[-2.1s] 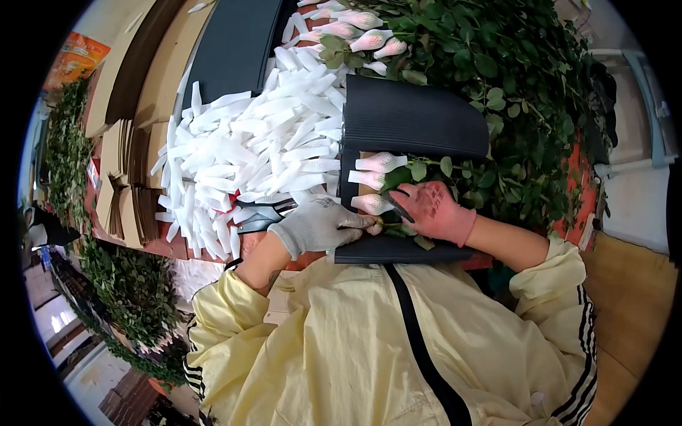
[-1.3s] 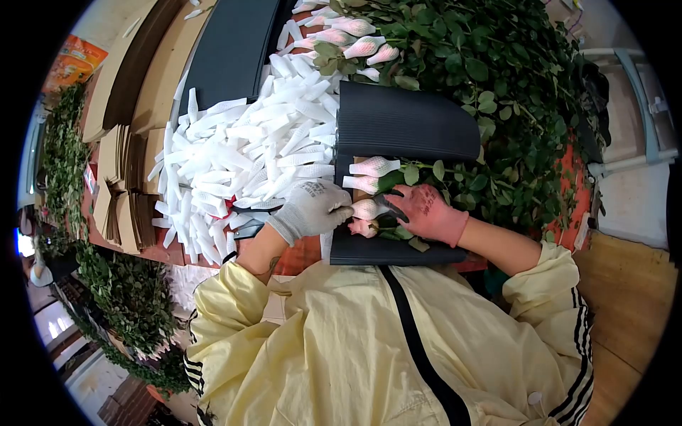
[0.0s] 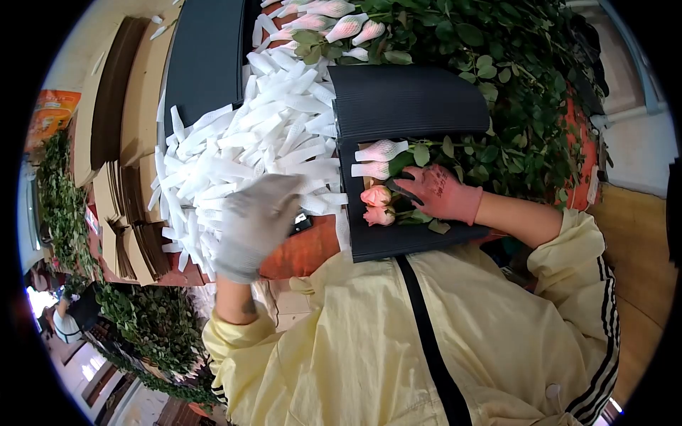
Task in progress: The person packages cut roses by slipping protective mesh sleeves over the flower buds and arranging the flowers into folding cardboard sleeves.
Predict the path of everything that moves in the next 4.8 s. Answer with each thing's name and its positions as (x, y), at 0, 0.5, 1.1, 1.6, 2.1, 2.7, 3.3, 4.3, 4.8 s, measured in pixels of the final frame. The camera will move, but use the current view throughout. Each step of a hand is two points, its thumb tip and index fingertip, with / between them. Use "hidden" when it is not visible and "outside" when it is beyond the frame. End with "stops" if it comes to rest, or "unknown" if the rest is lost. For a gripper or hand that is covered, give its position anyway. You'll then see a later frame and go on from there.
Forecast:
left hand: (296, 200)/(302, 178) (366, 207)/(363, 188) (372, 208)/(367, 194) (360, 205)/(361, 189) (352, 197)/(350, 193) (355, 200)/(351, 196) (371, 205)/(382, 196) (377, 217)/(387, 199) (352, 189)/(354, 177)
right hand: (413, 202)/(395, 180) (413, 203)/(398, 179) (408, 194)/(397, 179) (412, 200)/(401, 180) (412, 201)/(399, 182) (412, 198)/(400, 180) (412, 207)/(405, 186) (407, 191)/(396, 162) (413, 186)/(395, 167)

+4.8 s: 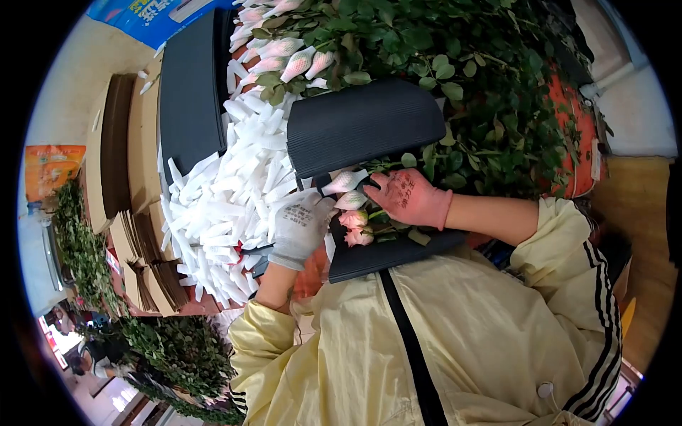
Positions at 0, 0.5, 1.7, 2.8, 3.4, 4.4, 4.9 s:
row of pink roses: (388, 207) (385, 214) (389, 209) (393, 212) (406, 200) stops
long-stemmed pink rose: hidden hidden hidden hidden hidden (343, 45) outside
left hand: (329, 214)/(330, 203) (282, 212)/(279, 197) (342, 233)/(356, 211) (354, 225)/(358, 204) (361, 218)/(353, 186) (316, 58)/(307, 74) (341, 17)/outside
right hand: (387, 202)/(368, 187) (387, 202)/(373, 192) (381, 187)/(368, 174) (375, 188)/(367, 180) (343, 100)/(330, 73) (370, 17)/(362, 10) outside

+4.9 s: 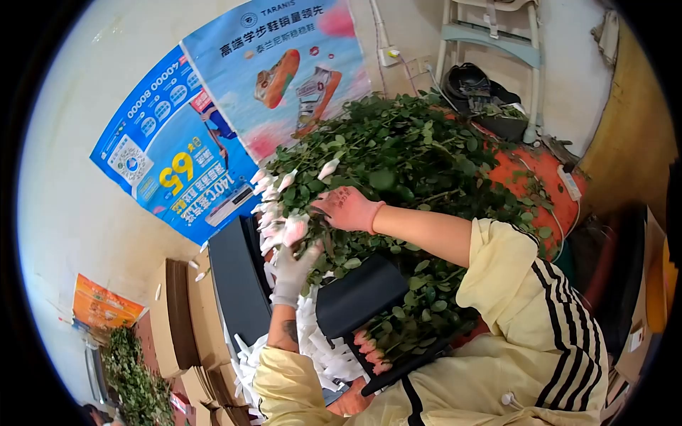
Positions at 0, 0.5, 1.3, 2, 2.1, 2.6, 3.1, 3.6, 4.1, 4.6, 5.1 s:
long-stemmed pink rose: (323, 226) (335, 196) (354, 207) (524, 51) (523, 33) (324, 283) (335, 299) (354, 307) (361, 318) (353, 320) (384, 348)
white mesh bud sleeve: (294, 230) (302, 182) (325, 225) (593, 18) (584, 33) (285, 315) (250, 378) hidden hidden hidden hidden
left hand: (317, 247)/(303, 232) (346, 229)/(334, 220) (308, 183)/(325, 173) (300, 244)/(305, 244) (305, 253)/(294, 235) (284, 328)/(272, 317) (236, 386)/(234, 378) (331, 350)/(303, 328) (339, 356)/(315, 337) (349, 356)/(318, 339) (371, 385)/(360, 366)
right hand: (327, 220)/(314, 206) (334, 183)/(327, 167) (356, 214)/(339, 181) (554, 19)/(551, 15) (557, 5)/outside (331, 292)/(305, 276) (344, 294)/(321, 282) (371, 300)/(346, 287) (375, 312)/(347, 296) (375, 316)/(340, 305) (402, 322)/(368, 323)

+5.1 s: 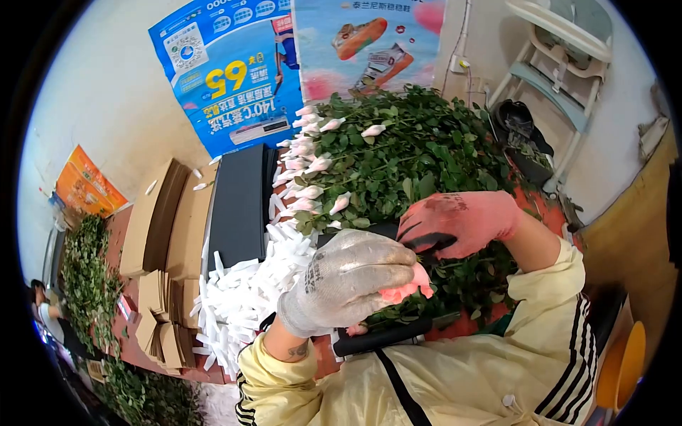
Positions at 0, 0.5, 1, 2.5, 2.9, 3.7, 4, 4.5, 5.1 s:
row of pink roses: (403, 313) (403, 313) (383, 309) (385, 311) (383, 312) (375, 303) (375, 304) (369, 300) (357, 302)
black corrugated wrapping sheet: (382, 338) (382, 338) (382, 338) (382, 338) (382, 338) (382, 338) (382, 338) (382, 338) (340, 255)
long-stemmed pink rose: (421, 272) (595, 112) (388, 278) (384, 283) (381, 285) (379, 279) stops
left hand: (409, 299)/(409, 272) (348, 299)/(354, 282) (367, 318)/(357, 293) (368, 327)/(360, 302) (361, 319)/(358, 298) (353, 310)/(352, 291) (355, 314)/(350, 291) (350, 315)/(348, 292) (322, 294)/(281, 259)

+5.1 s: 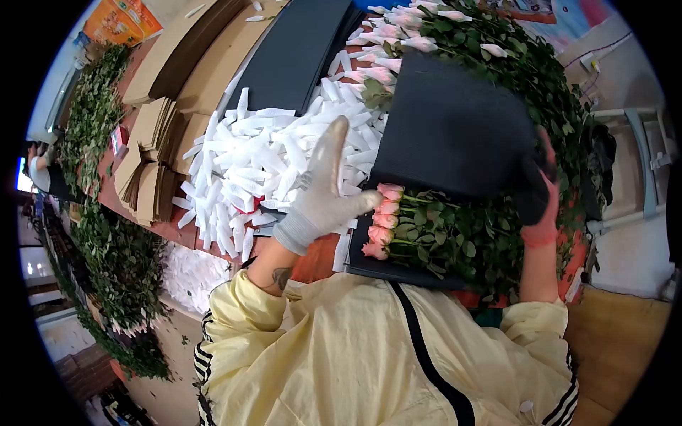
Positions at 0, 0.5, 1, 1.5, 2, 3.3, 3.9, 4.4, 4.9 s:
black corrugated wrapping sheet: (448, 160) (426, 225) (420, 211) (416, 206) (413, 206) (425, 213) (421, 219) stops
small brown cardboard insert: hidden hidden (149, 184) (210, 179) (428, 217) (393, 223) (394, 224) (400, 222) (400, 222)
bunch of mesh-sleeved roses: hidden hidden hidden hidden hidden (461, 119) (461, 119) (463, 92) (464, 76)
left hand: (383, 196)/(342, 122) (369, 269)/(379, 246) (158, 194)/(130, 197) (215, 215)/(188, 195) (391, 264)/(397, 241) (394, 281)/(388, 268) (388, 282)/(386, 261) (421, 183)/(407, 181) (394, 90)/(390, 80)
right hand: (522, 163)/(529, 131) (401, 251)/(388, 224) (394, 258)/(383, 238) (397, 256)/(385, 231) (434, 232)/(433, 202) (416, 218)/(419, 221) (423, 227)/(414, 212) (451, 82)/(450, 60) (464, 61)/(458, 50)

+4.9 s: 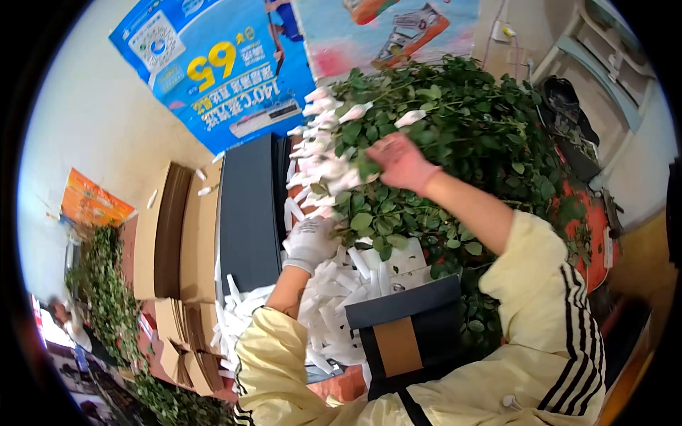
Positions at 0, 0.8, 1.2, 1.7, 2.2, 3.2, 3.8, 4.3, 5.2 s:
bunch of mesh-sleeved roses: (394, 176) (605, 77) hidden (559, 205) (545, 227) (637, 209) hidden (409, 215) hidden
left hand: (339, 238)/(332, 227) (337, 247)/(335, 231) (343, 281)/(335, 246) (514, 306)/(455, 148) (560, 200)/(531, 144) (297, 4)/outside (151, 187)/(152, 170) (336, 242)/(321, 178) (329, 386)/(320, 356)
right hand: (383, 165)/(374, 155) (577, 69)/(586, 49) unknown

